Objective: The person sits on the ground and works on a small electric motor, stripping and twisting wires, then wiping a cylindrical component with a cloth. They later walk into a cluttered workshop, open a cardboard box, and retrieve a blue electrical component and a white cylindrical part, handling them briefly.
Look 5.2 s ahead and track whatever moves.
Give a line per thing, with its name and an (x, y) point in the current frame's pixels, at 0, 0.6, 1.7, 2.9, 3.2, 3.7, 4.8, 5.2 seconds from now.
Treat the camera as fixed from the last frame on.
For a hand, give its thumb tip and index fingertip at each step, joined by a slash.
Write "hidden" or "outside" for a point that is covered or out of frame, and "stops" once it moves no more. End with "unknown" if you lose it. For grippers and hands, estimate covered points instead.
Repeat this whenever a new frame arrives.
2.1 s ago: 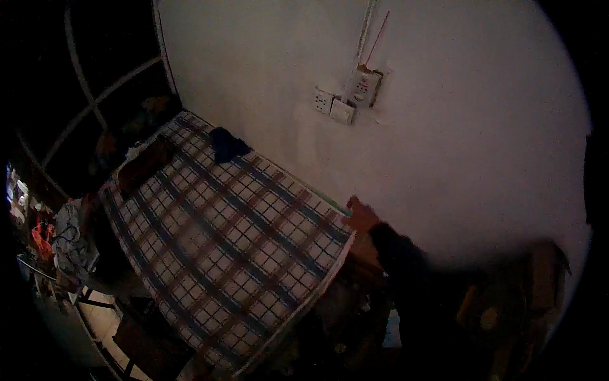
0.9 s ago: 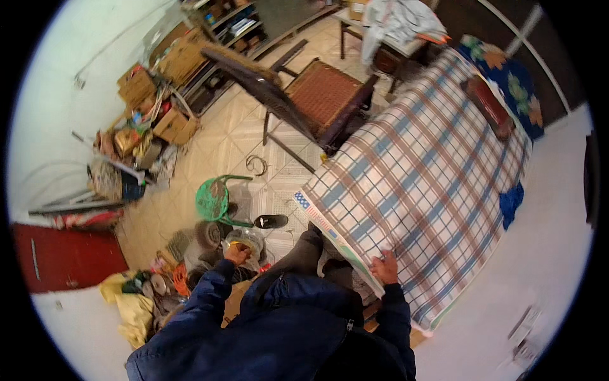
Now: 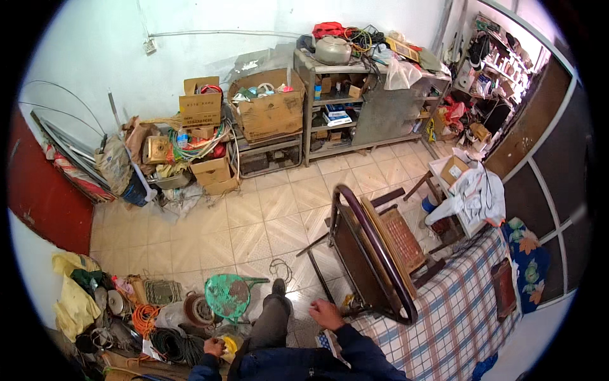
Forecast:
left hand: (217, 336)/(219, 339) (245, 216)/(244, 214) (314, 118)/(315, 119) (329, 104)/(329, 103) (331, 95)/(331, 93) (329, 107)/(329, 106) (325, 105)/(326, 103) (331, 81)/(329, 74)
right hand: (308, 312)/(312, 307) (311, 213)/(318, 202) (319, 169)/(319, 172) (318, 178)/(316, 179) stops

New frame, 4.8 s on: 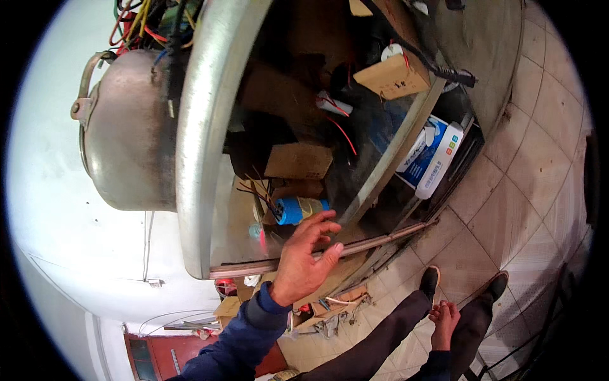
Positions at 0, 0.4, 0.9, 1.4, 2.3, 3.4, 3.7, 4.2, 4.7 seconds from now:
brown cardboard box with Chinese lettering: (278, 98) (278, 98) (297, 97) (293, 117) (296, 147) (396, 294) outside hidden outside
left hand: (336, 246)/(336, 227) (276, 141)/(257, 121) (292, 69)/(276, 60) (232, 128)/(227, 118) (282, 168)/(281, 156) (321, 367)/(299, 298) outside outside outside/(190, 294)
right hand: (444, 302)/(442, 303) (446, 299)/(443, 301) (451, 297)/(448, 298) (452, 296)/(449, 298) (348, 268)/(350, 240) (474, 297)/(451, 269) unknown

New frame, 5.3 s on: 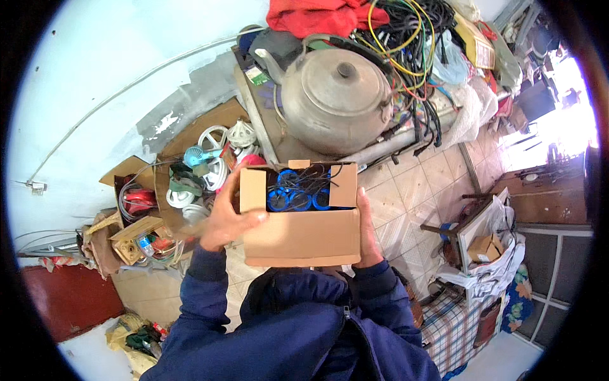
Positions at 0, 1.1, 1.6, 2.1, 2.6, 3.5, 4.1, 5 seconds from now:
brown cardboard box with Chinese lettering: (300, 211) (274, 174) (290, 179) (288, 180) (288, 177) (290, 179) (281, 179) (293, 170)
blue cylindrical capacitor with black wires: hidden hidden hidden hidden hidden hidden (275, 132) (270, 98)
left hand: (270, 216)/(249, 162) (244, 145)/(247, 119) (268, 143)/(273, 131) (284, 141)/(283, 134) (289, 153)/(281, 137) (292, 152)/(265, 142) (269, 130)/(267, 115) (267, 110)/(268, 78)
right hand: (364, 189)/(334, 188) (322, 178)/(325, 173) (341, 180)/(341, 172) (342, 178)/(341, 171) (340, 177)/(340, 170) (335, 173)/(336, 167) (337, 171)/(338, 166) (345, 172)/(342, 167)

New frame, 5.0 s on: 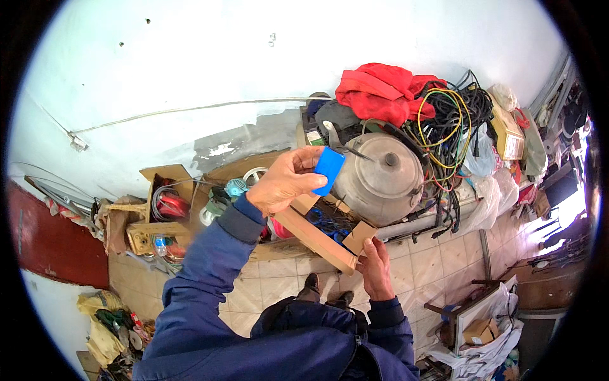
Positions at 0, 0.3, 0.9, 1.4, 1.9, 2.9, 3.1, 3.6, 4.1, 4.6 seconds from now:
brown cardboard box with Chinese lettering: (325, 229) (326, 228) (325, 229) (322, 232) (321, 230) (325, 220) (320, 225) (324, 225) (332, 218) (336, 218)
blue cylindrical capacitor with black wires: (327, 170) (318, 161) (311, 165) (315, 183) (312, 190) (265, 214) (268, 220) (272, 222) (277, 199) (283, 193)
left hand: (324, 180)/(329, 152) (327, 176)/(318, 155) (322, 176)/(313, 157) (320, 191)/(318, 169) (319, 210)/(314, 178) (285, 225)/(283, 213) (286, 228)/(292, 211) (291, 229)/(290, 218) (299, 204)/(288, 199) (302, 197)/(297, 188)
right hand: (368, 241)/(367, 236) (369, 241)/(366, 236) (369, 241)/(365, 236) (367, 240)/(365, 235) (365, 244)/(366, 237) (343, 248)/(361, 219) (344, 226)/(345, 204) (345, 228)/(345, 225) (353, 241)/(351, 225) (361, 261)/(361, 233)

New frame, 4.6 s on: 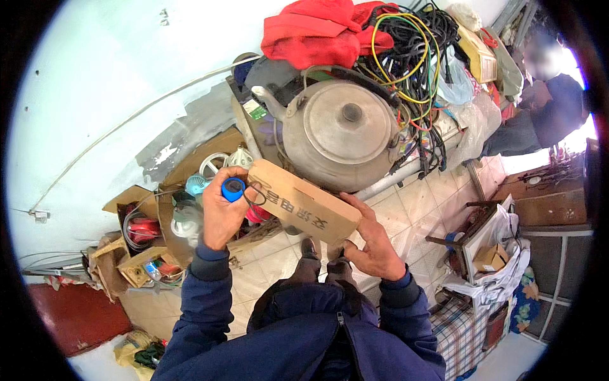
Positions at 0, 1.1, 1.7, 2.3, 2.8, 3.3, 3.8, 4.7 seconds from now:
brown cardboard box with Chinese lettering: (303, 200) (300, 215) (296, 218) (298, 220) (298, 213) (298, 218) (303, 215) (305, 204)
blue cylindrical capacitor with black wires: (233, 190) (247, 209) (247, 217) (247, 219) (250, 212) (248, 214) (252, 211) (260, 196)
left hand: (256, 186)/(247, 177) (262, 229)/(260, 181) (260, 229)/(258, 189) (261, 231)/(259, 190) (264, 228)/(264, 177) (257, 229)/(266, 184) (261, 224)/(270, 180) (271, 216)/(275, 161)
right hand: (348, 240)/(338, 209) (330, 228)/(345, 215) (319, 209)/(314, 190) (294, 202)/(296, 199) (302, 191)/(298, 187) (321, 219)/(298, 199) (316, 206)/(309, 196) (332, 225)/(337, 198)

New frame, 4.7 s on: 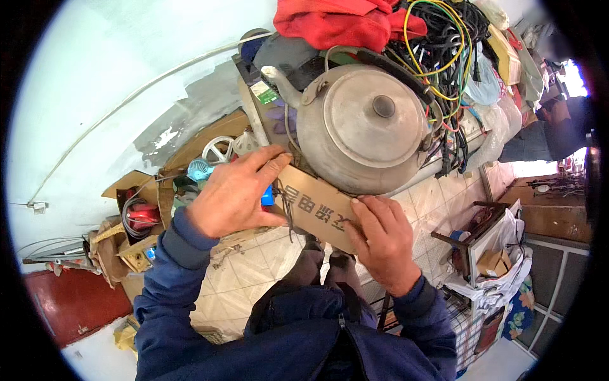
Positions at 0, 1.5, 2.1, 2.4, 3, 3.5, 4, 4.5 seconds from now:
brown cardboard box with Chinese lettering: (318, 206) (326, 218) (326, 218) (326, 218) (324, 209) (304, 221) stops
blue cylindrical capacitor with black wires: (267, 195) (260, 278) (336, 261) (370, 250) (417, 227) (351, 208) (311, 196) (317, 218)
left hand: (279, 217)/(287, 156) (277, 272)/(270, 263) (355, 267)/(347, 247) (308, 278)/(311, 259) (288, 218)/(305, 167) (270, 239)/(270, 236) (272, 253)/(276, 244) (274, 251)/(278, 231)
right hand: (347, 230)/(356, 203) (346, 260)/(362, 247) (336, 270)/(345, 252) (363, 256)/(377, 240) (401, 236)/(430, 212) (351, 219)/(368, 190) (319, 211)/(314, 181) (346, 214)/(335, 189)

